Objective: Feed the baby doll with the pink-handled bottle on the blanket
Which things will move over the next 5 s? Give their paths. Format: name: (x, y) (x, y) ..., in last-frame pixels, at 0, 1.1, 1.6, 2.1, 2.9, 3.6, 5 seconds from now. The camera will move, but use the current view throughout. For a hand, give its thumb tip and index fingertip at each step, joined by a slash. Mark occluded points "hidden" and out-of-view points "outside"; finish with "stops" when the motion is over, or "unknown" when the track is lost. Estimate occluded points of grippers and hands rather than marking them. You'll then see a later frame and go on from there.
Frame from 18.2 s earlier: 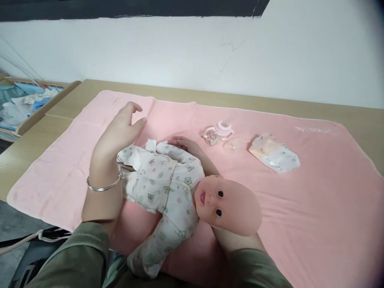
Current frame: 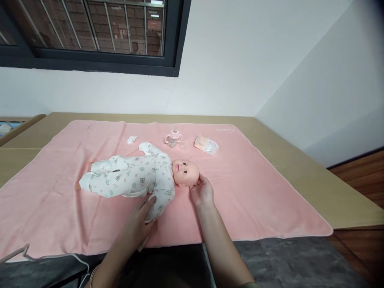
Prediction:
left hand: (151, 215)/(155, 197) (142, 204)/(148, 204) (143, 204)/(148, 204) (144, 204)/(149, 205) (145, 204)/(150, 211) (146, 204)/(152, 209) (145, 203)/(151, 206)
right hand: (197, 175)/(196, 172) (196, 189)/(194, 184) (200, 181)/(198, 180) (186, 157)/(183, 162) (197, 183)/(191, 172) (185, 195)/(185, 188) (185, 198)/(182, 193)

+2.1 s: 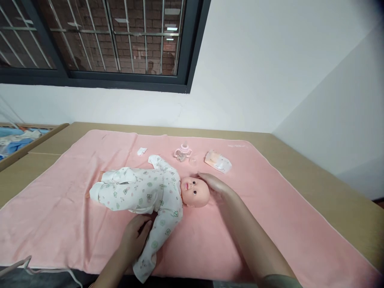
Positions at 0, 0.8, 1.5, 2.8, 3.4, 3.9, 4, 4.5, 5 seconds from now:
right hand: (196, 173)/(192, 178) (207, 202)/(201, 189) (194, 215)/(194, 207) (193, 219)/(190, 212) (201, 228)/(190, 206) (208, 232)/(193, 209) (208, 232)/(194, 209) (208, 231)/(192, 208) (205, 216)/(195, 204)

